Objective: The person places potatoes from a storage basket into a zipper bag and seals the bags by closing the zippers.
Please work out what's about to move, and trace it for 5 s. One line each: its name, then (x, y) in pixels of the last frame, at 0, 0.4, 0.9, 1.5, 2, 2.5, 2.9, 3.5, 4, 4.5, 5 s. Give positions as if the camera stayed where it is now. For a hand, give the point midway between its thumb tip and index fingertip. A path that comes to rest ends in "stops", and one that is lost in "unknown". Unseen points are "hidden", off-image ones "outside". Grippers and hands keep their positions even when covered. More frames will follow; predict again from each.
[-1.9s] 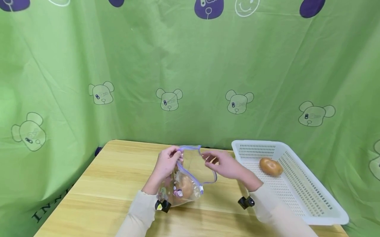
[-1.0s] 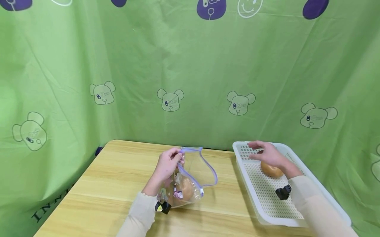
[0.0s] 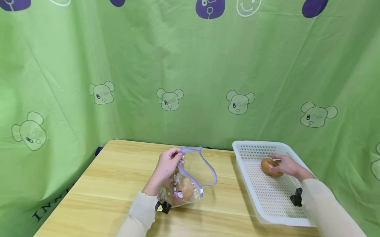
brown potato: (272, 168) (272, 167) (270, 167) (268, 167) (266, 169) (262, 164) (259, 158) (244, 158) (231, 161) (219, 165) (208, 171)
right hand: (276, 162) (277, 161) (275, 162) (275, 162) (272, 165) (268, 161) (265, 155) (250, 155) (239, 159) (227, 163) (216, 168)

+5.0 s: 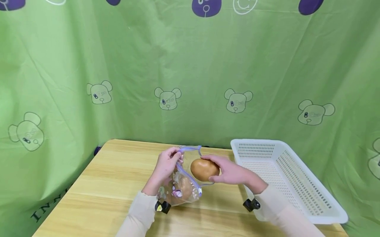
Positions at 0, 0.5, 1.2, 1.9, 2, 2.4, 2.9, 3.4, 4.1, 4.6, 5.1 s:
brown potato: (205, 170) (198, 171) (195, 171) (190, 171) (189, 171) (187, 171) (190, 172) (191, 166) (186, 152) (187, 153) (189, 153)
clear printed zipper bag with purple seal: (185, 178) (184, 179) (184, 179) (183, 179) (183, 179) (183, 179) (184, 177) (185, 172) (183, 169) (184, 169) (188, 167)
left hand: (192, 153) (191, 153) (193, 153) (192, 152) (192, 152) (192, 151) (191, 148) (185, 142) (178, 141) (169, 134) (173, 139)
right hand: (214, 166) (208, 168) (205, 168) (202, 171) (202, 171) (204, 169) (205, 180) (209, 173) (216, 151) (219, 148) (225, 142)

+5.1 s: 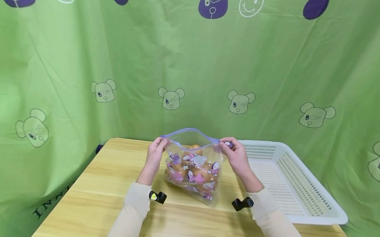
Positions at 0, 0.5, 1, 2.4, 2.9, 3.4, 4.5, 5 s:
brown potato: (193, 153) (194, 158) (193, 162) hidden hidden hidden hidden hidden
left hand: (177, 139) (174, 140) (169, 140) (205, 141) (211, 141) (224, 143) stops
right hand: (229, 142) (232, 143) (234, 150) (230, 147) (229, 147) stops

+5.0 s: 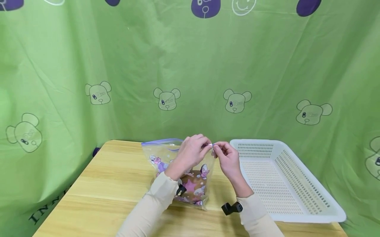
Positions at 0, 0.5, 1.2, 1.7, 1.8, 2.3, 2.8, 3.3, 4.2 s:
left hand: (220, 146) (220, 146) (217, 146) (208, 146) (206, 146) (197, 146) (187, 146) (176, 146) (164, 146)
right hand: (223, 145) (226, 147) (225, 146) (227, 146) (227, 146) (229, 147) (230, 147) (231, 147) (234, 150)

